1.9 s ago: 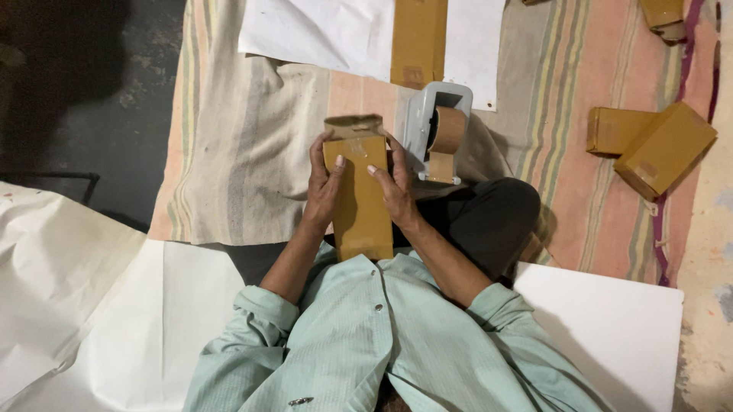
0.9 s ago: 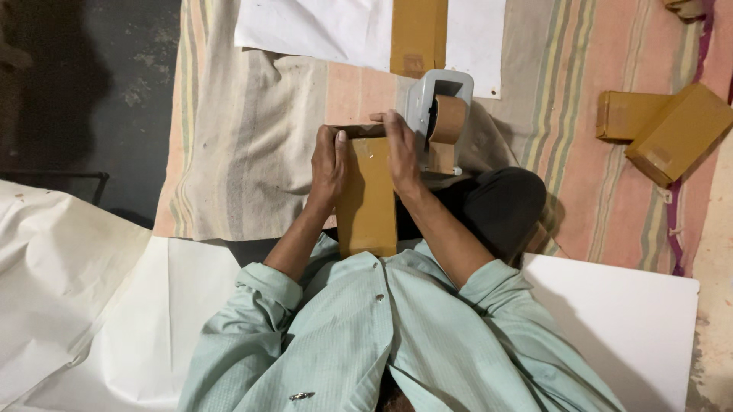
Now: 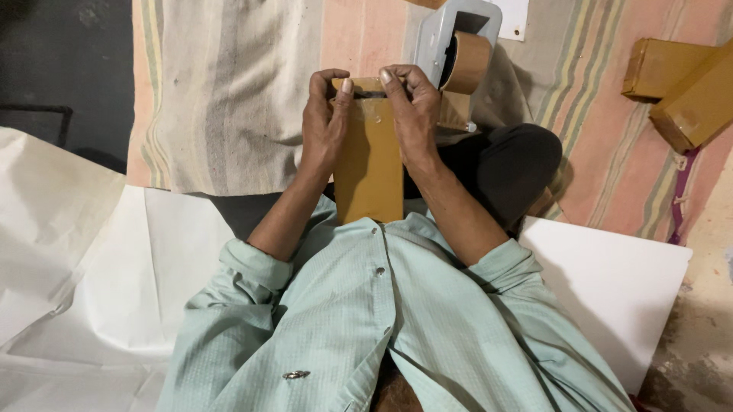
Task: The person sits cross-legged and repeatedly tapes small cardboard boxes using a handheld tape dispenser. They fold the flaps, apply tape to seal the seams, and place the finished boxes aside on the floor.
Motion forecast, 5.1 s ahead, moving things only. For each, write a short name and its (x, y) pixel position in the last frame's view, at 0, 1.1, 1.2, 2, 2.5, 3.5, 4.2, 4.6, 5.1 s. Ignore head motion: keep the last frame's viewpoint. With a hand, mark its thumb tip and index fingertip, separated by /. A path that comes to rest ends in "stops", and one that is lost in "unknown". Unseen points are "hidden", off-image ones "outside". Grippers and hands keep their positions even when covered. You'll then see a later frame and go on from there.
brown cardboard box: (368, 154) (372, 167) (373, 163) (359, 175) (364, 176) (360, 174) (348, 142) (351, 144) (358, 149)
strip of brown tape: hidden hidden hidden (456, 111) (453, 154) (427, 158) (369, 91) (362, 101) (363, 112)
left hand: (348, 84)/(345, 77) (367, 110)/(360, 103) (369, 105)/(362, 97) (406, 150)/(417, 138) (407, 150)/(417, 138) (400, 146)/(404, 131) (342, 94)/(325, 81) (355, 123)/(330, 92) (356, 140)/(345, 89)
right hand: (386, 74)/(382, 76) (386, 98)/(385, 92) (391, 105)/(393, 90) (462, 101)/(466, 112) (459, 150)/(456, 165) (425, 161)/(427, 163) (371, 99)/(372, 110) (363, 107)/(366, 118) (359, 116)/(370, 128)

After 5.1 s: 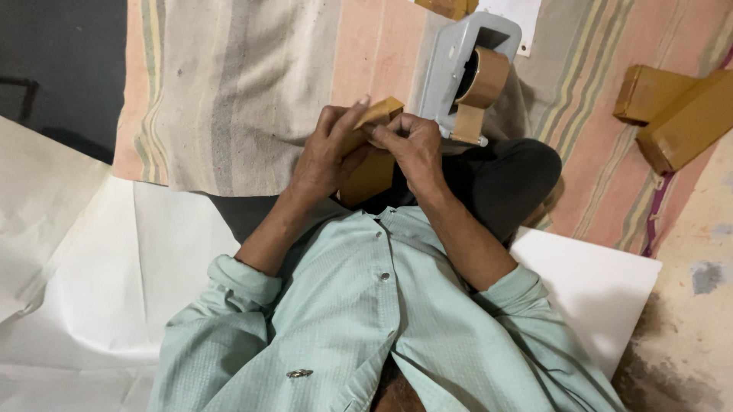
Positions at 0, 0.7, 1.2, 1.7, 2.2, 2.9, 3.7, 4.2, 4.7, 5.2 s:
brown cardboard box: (369, 160) (372, 167) (375, 169) (367, 173) (362, 168) (354, 151) (381, 157) (366, 156) (377, 155) (376, 159)
strip of brown tape: (376, 124) (376, 144) (379, 156) hidden hidden hidden hidden hidden hidden hidden
left hand: (366, 151)/(364, 102) (368, 164)/(381, 121) (356, 173)/(389, 124) (343, 181)/(381, 132) (378, 131)/(349, 127) (332, 115)/(319, 98) (353, 140)/(365, 155) (358, 89)/(346, 95) (367, 92)/(356, 93) (369, 104)/(360, 78)
right hand: (372, 127)/(381, 139) (371, 150)/(382, 159) (379, 155)/(387, 160) (375, 173)/(401, 148) (372, 154)/(376, 138) (389, 154)/(383, 155) (401, 158)/(394, 133) (386, 118)/(390, 98) (406, 99)/(395, 99) (399, 109)/(385, 100)

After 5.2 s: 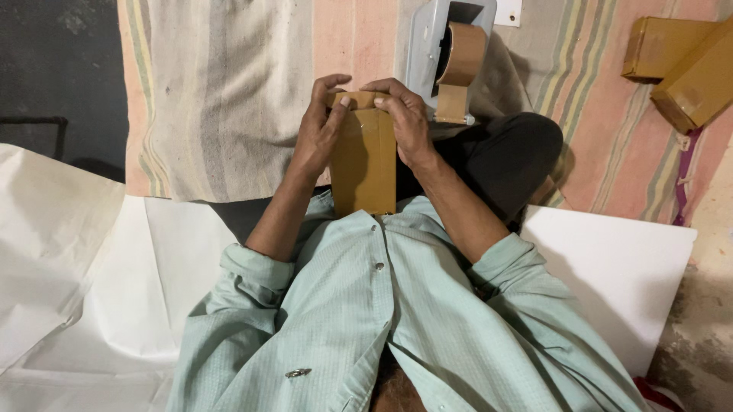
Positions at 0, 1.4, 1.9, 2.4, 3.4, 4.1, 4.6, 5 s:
brown cardboard box: (363, 154) (368, 158) (367, 162) (323, 89) (317, 68) stops
left hand: (347, 101)/(338, 76) (350, 99)/(349, 102) (360, 121)/(356, 113) (305, 63)/(293, 32) (305, 56)/(276, 36) (303, 47)/(287, 38) (302, 47)/(294, 34) (305, 49)/(292, 36)
right hand: (380, 102)/(366, 95) (368, 96)/(370, 99) (377, 111)/(371, 112) (369, 103)/(387, 53) (324, 53)/(337, 7) (318, 77)/(325, 26) (317, 74)/(319, 22) (321, 105)/(336, 47)

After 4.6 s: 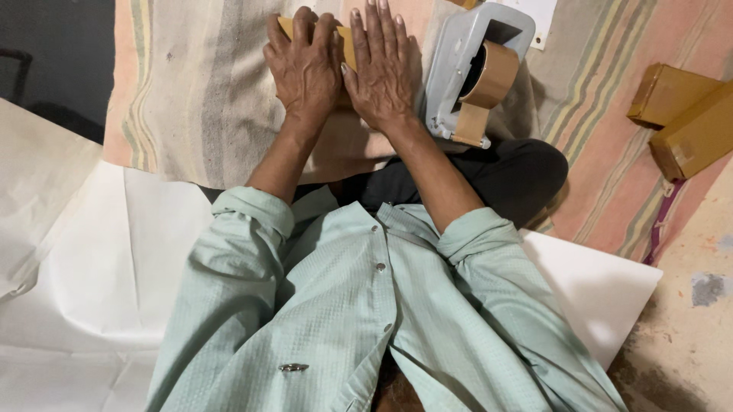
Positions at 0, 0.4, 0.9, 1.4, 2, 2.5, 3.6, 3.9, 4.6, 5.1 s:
brown cardboard box: (344, 59) (349, 65) (344, 69) (344, 67) (344, 65) (345, 64) (343, 65) (349, 60) (358, 57) (355, 61)
left hand: (335, 36)/(329, 20) (339, 39)/(328, 22) (344, 42)/(329, 20) (345, 42)/(327, 24) (355, 42)/(324, 15) (329, 31)/(305, 13) (311, 40)/(289, 19) (312, 27)/outside (350, 28)/(313, 4) (345, 106)/(333, 11)
right hand: (344, 67)/(358, 13) (344, 101)/(375, 45) (340, 105)/(355, 21) (330, 104)/(361, 26) (360, 99)/(376, 24) (338, 109)/(376, 27) (373, 91)/(396, 58) (366, 56)/(410, 18) (353, 78)/(388, 20) (361, 109)/(385, 32)

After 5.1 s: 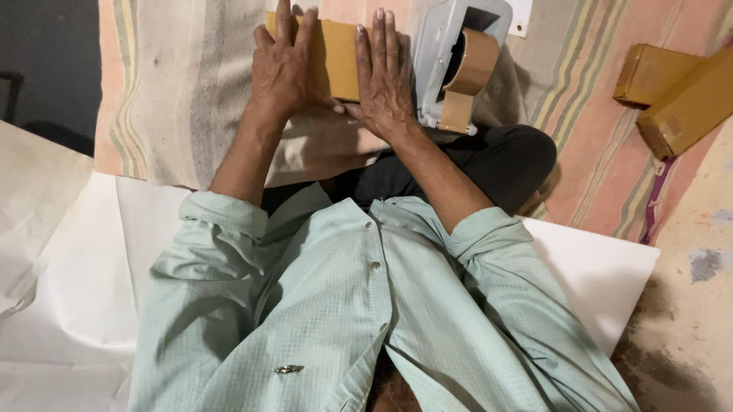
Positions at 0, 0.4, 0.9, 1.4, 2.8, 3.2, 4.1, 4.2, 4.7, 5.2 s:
brown cardboard box: (334, 59) (338, 67) (488, 83) (696, 134) (702, 147) stops
brown cardboard box: hidden hidden hidden hidden hidden hidden (347, 78) (348, 76) (360, 110) (359, 136)
left hand: (329, 106)/(309, 11) (319, 108)/(309, 26) (364, 132)/(342, 61) (348, 145)/(355, 117) unknown
right hand: (346, 107)/(362, 28) (358, 108)/(361, 44) (466, 159)/(539, 104) (672, 134)/outside (374, 162)/(373, 154) (377, 162)/(378, 156) (361, 99)/(398, 50) (359, 88)/(399, 40) (369, 67)/(392, 31) (396, 72)/(390, 88)

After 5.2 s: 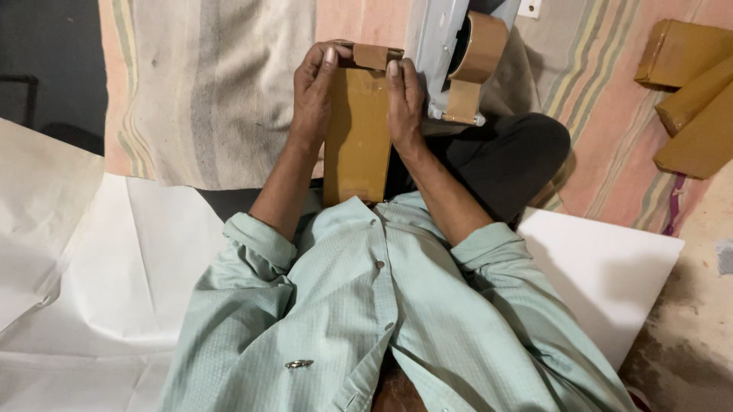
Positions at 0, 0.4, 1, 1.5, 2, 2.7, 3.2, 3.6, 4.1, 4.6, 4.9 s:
brown cardboard box: (357, 132) (360, 136) (362, 148) (360, 152) (362, 151) (367, 148) (357, 137) (326, 122) (320, 122) (313, 121) (312, 120)
left hand: (336, 53)/(351, 52) (349, 81)/(350, 50) (364, 102)/(372, 88) (359, 105)/(361, 99) (398, 100)/(365, 91) (383, 114)/(385, 86) (416, 114)/(434, 88) (431, 121)/(450, 108) (418, 127)/(446, 109) stops
right hand: (394, 64)/(390, 81) (400, 68)/(384, 71) (406, 90)/(400, 74) (372, 105)/(379, 87) (393, 153)/(412, 120) (471, 98)/(475, 112) (478, 88)/(473, 102) (484, 92)/(481, 104) (464, 146)/(461, 155) (456, 157)/(455, 165) (452, 159)/(451, 169)

